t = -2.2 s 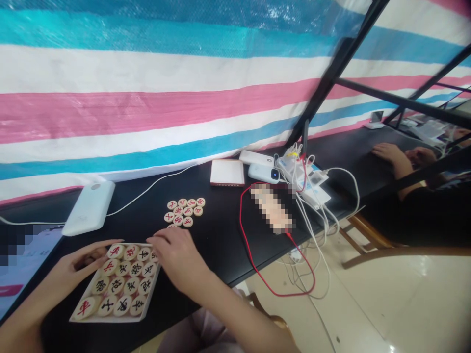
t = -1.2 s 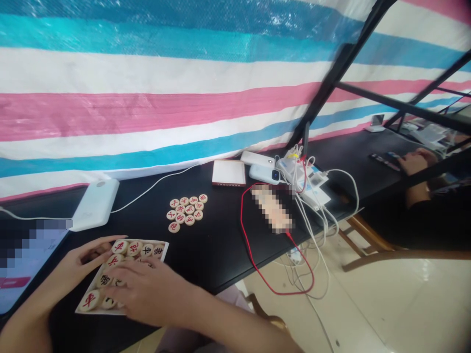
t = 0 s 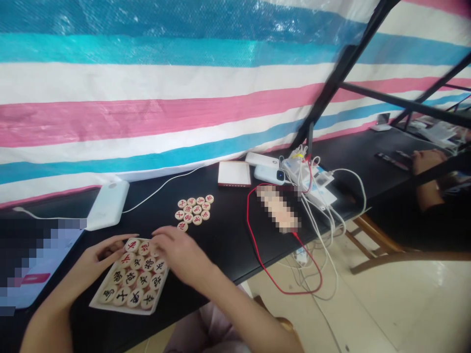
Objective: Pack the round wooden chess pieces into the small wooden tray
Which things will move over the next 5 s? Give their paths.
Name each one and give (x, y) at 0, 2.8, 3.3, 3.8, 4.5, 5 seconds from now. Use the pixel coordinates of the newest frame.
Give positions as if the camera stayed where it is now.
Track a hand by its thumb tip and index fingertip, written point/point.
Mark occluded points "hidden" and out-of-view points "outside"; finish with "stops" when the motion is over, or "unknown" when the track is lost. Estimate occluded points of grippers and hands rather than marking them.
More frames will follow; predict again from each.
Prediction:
small square wooden tray: (132, 277) hidden hidden (143, 271) (142, 277) (146, 274)
round wooden chess piece, red character: (145, 248) (145, 248) (145, 248) (145, 248) (171, 239) (190, 232)
right hand: (153, 251)/(151, 249) (274, 209)/(276, 193) (280, 220)/(287, 195) (245, 230)/(246, 206) (146, 259)/(139, 255) (190, 235)/(186, 234)

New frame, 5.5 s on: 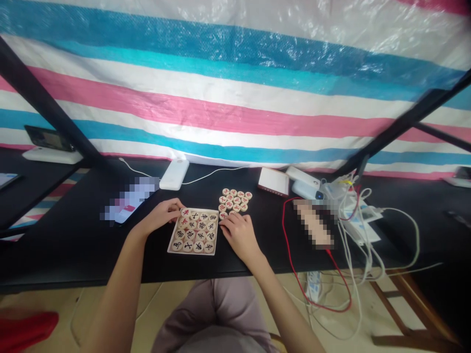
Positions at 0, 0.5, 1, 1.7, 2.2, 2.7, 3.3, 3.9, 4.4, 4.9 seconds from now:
round wooden chess piece, red character: (184, 221) (186, 221) (189, 221) (242, 217) (239, 212) stops
round wooden chess piece, red character: (185, 212) (185, 212) (185, 212) (185, 212) (185, 212) (189, 215) (245, 216) stops
right hand: (225, 225)/(221, 224) (192, 227)/(188, 221) (196, 230)/(193, 229) (240, 220)/(236, 221) (208, 224)/(201, 217) (194, 228)/(188, 222) (246, 219)/(243, 217) (282, 221)/(275, 209) (330, 237)/(324, 229) (313, 229)/(307, 220)

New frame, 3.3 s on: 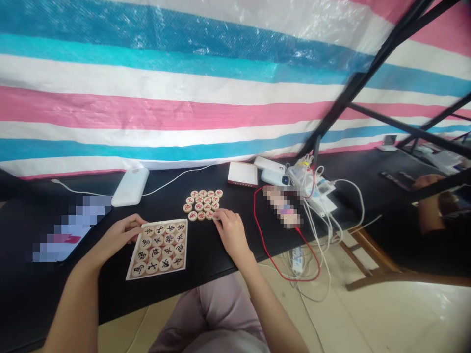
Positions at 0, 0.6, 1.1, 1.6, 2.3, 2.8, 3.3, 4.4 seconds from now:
right hand: (217, 220)/(214, 219) (252, 214)/(244, 203) (297, 218)/(292, 211) (280, 215)/(274, 208) (149, 243)/(145, 235) (148, 237)/(149, 235) (146, 246)/(143, 237) (186, 226)/(183, 228)

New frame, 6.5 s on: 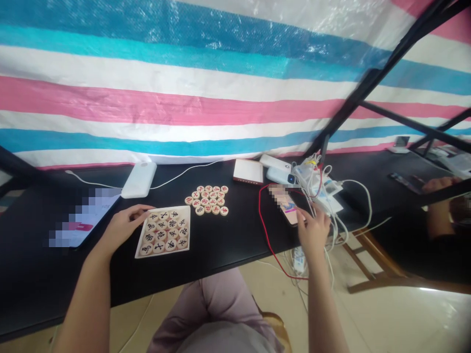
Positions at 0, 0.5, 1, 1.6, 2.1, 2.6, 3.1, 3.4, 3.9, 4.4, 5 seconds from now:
right hand: (298, 212)/(295, 208) (296, 214)/(295, 209) (297, 215)/(296, 212) (231, 220)/(225, 213) (177, 218)/(179, 219) (180, 222)/(177, 217) (178, 219)/(184, 214) (180, 216)/(182, 215) (177, 215)/(179, 217) (183, 216)/(180, 216) (178, 213)/(174, 214)

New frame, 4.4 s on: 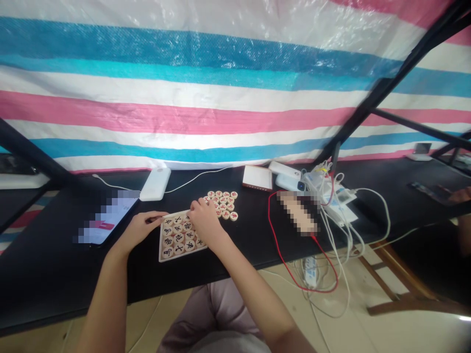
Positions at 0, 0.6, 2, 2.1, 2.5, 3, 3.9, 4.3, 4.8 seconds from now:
right hand: (195, 219)/(192, 219) (190, 216)/(187, 217) (279, 196)/(275, 191) (288, 194)/(284, 191) (286, 198)/(281, 195) (290, 196)/(283, 194) (289, 197)/(284, 193) (305, 208)/(299, 198) (306, 229)/(307, 208)

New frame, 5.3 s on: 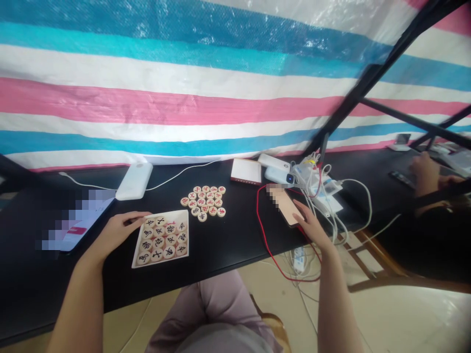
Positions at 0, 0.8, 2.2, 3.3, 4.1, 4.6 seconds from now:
right hand: (294, 214)/(294, 201) (293, 216)/(292, 202) (287, 206)/(289, 196) (284, 218)/(298, 202) (289, 217)/(293, 203) (294, 219)/(306, 206)

